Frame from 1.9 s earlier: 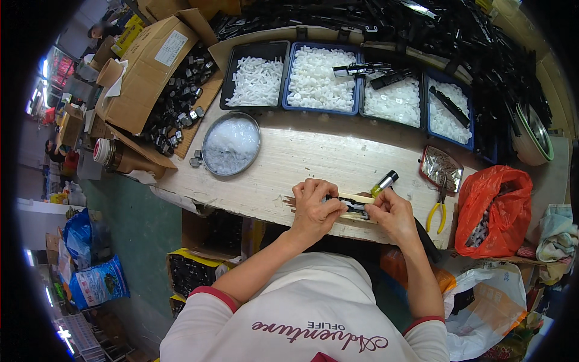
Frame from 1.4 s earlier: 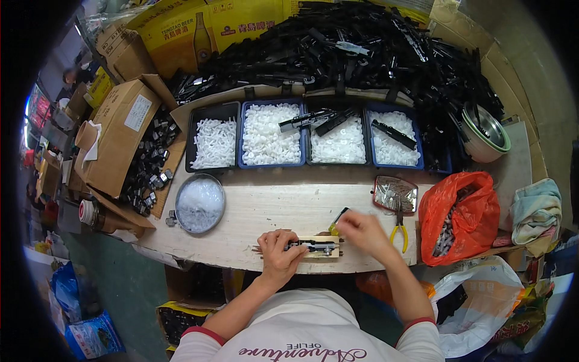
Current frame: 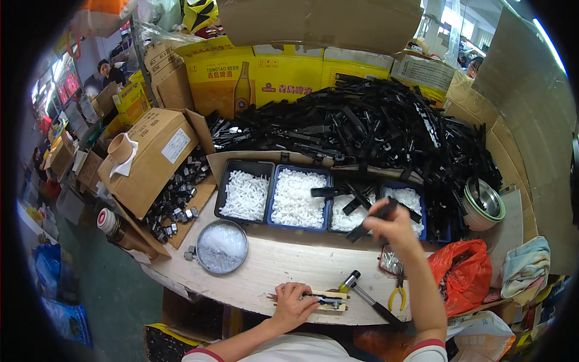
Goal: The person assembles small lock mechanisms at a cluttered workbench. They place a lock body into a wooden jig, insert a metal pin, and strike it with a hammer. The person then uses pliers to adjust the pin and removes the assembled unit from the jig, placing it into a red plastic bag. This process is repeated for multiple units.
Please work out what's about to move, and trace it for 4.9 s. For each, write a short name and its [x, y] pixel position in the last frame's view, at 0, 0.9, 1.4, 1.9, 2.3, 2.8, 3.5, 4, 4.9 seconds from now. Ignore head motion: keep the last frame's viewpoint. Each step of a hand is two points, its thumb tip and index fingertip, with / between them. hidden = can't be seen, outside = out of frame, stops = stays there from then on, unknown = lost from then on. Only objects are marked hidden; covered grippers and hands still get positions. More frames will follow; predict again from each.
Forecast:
yellow-faced hammer with black handle: [372, 301] [372, 301] [372, 301] [372, 301] [372, 301] [360, 297] [344, 310] [342, 302] [366, 297]
black lock body: [324, 300] [316, 300] [304, 299] hidden hidden hidden hidden hidden hidden
black lock cover: [372, 221] [331, 283] [311, 297] [309, 297] [314, 297] [322, 297] [322, 296] [312, 297] [323, 298]
left hand: [317, 305]/[315, 300] [300, 294]/[300, 275] [288, 303]/[291, 286] [293, 303]/[297, 290] [294, 304]/[303, 289] [297, 303]/[319, 300] [298, 302]/[318, 297] [295, 299]/[307, 275] [312, 306]/[319, 285]
right hand: [366, 222]/[369, 212] [336, 293]/[338, 278] [320, 306]/[319, 292] [317, 306]/[316, 293] [340, 298]/[344, 285] [358, 300]/[359, 290] [343, 311]/[349, 309] [326, 295]/[329, 291] [356, 289]/[358, 281]

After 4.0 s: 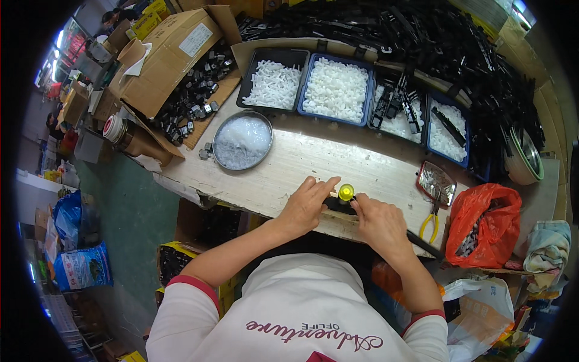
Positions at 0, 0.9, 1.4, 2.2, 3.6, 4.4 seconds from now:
yellow-faced hammer with black handle: [375, 215] [399, 217] stops
yellow-handled pliers: [432, 217] [432, 217] [436, 214] [355, 220] hidden [442, 212]
black lock body: hidden hidden [332, 193] [324, 206] hidden hidden
black lock cover: [340, 205] [353, 209] [332, 194] [324, 206] hidden hidden
small metal end cap: [204, 154] [204, 154] [204, 154] [204, 154] [201, 154] [264, 177]
left hand: [320, 207]/[338, 177] [338, 217]/[351, 191] [330, 182]/[336, 162] [335, 208]/[335, 199] [210, 161]/[206, 153] [265, 187]/[264, 174]
right hand: [358, 204]/[362, 200] [389, 205]/[392, 195] [429, 219]/[436, 221] [351, 232]/[359, 227] [422, 172]/[422, 164] [368, 193]/[361, 178]

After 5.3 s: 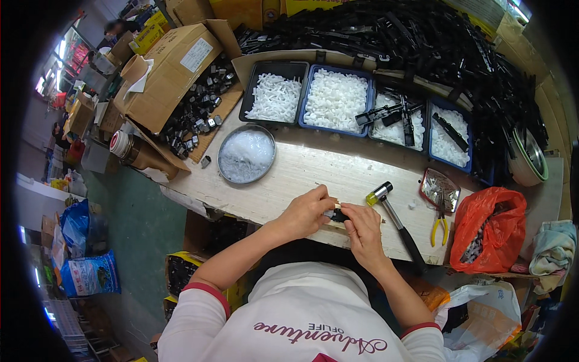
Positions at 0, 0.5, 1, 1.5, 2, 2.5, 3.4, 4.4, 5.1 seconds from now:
small white plastic block: hidden hidden hidden [336, 105] [343, 192] [349, 195] [343, 206] hidden hidden
left hand: [328, 217]/[331, 207] [325, 213]/[323, 210] [345, 117]/[337, 110] [335, 113]/[338, 110] [338, 181]/[346, 188] [344, 190]/[345, 198] [341, 208]/[348, 200] [330, 212]/[332, 201] [335, 213]/[334, 206]
right hand: [345, 224]/[345, 210] [352, 221]/[351, 209] [436, 189]/[439, 185] [435, 184]/[435, 179] [368, 209]/[365, 201] [358, 208]/[354, 198] [351, 208]/[350, 201] [347, 218]/[349, 217] [381, 197]/[381, 193]

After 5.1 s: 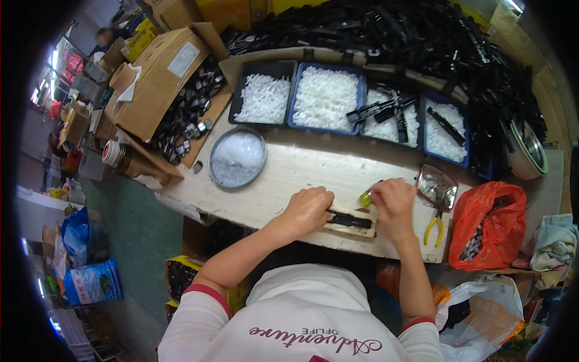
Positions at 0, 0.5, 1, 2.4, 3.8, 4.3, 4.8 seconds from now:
small white plastic insert: hidden hidden [382, 119] [336, 198] [336, 220] [342, 214] [334, 216]
left hand: [330, 213]/[328, 206] [375, 130]/[375, 129] [378, 121]/[376, 124] [337, 198]/[336, 197] [331, 216]/[334, 215] [334, 215]/[339, 212] [328, 223]/[333, 209]
right hand: [376, 196]/[376, 191] [430, 182]/[431, 179] [429, 184]/[427, 182] [433, 184]/[431, 178] [355, 218]/[356, 218] [349, 216]/[350, 210] [348, 223]/[346, 219]

